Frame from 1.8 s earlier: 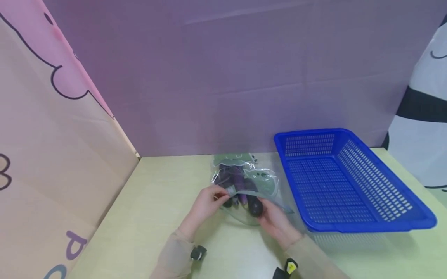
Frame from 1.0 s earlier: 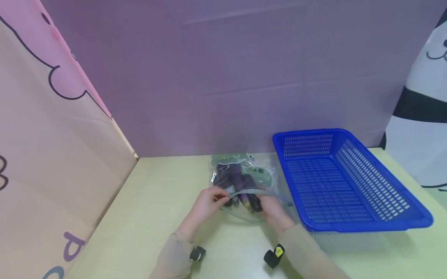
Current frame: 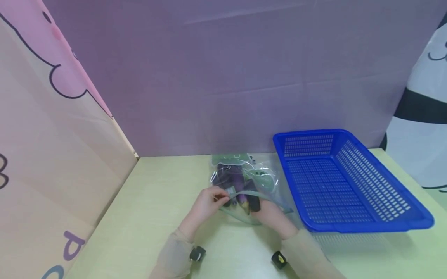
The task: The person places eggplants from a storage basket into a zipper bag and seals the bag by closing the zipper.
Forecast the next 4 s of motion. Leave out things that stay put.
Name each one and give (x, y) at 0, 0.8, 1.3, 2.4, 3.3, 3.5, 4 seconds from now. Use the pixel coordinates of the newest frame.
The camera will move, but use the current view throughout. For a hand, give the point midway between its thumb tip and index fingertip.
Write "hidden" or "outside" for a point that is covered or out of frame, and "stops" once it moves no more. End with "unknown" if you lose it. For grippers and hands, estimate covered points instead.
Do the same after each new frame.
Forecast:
right hand: (252, 204) (254, 200) (254, 198) (247, 196) (251, 205) (252, 204) (254, 199)

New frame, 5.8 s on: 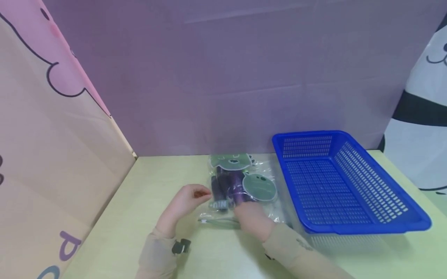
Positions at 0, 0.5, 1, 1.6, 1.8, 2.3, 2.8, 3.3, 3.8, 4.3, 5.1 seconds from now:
left hand: (212, 195) (209, 195) (207, 210) (206, 209) (204, 208) (204, 205) (206, 202) stops
right hand: (243, 217) (243, 213) (242, 208) (243, 209) (249, 211) (246, 214) (228, 208) (220, 204) (217, 203) (213, 201) (210, 201)

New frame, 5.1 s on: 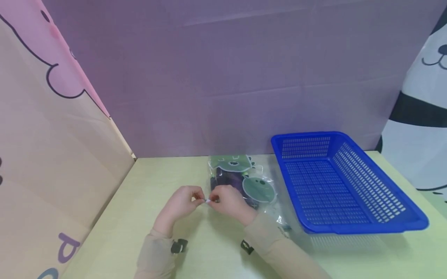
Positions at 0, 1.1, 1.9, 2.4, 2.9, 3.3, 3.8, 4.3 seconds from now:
right hand: (210, 202) (223, 207) (234, 209) (234, 207) (238, 208) (241, 210) (244, 209) (246, 212)

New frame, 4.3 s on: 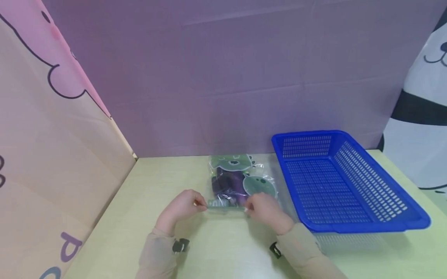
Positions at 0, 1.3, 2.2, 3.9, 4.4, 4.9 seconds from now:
left hand: (207, 208) (204, 212) (203, 216) (205, 220) (203, 222) (207, 215)
right hand: (247, 211) (258, 209) (270, 208) (276, 209) (275, 209) (265, 205)

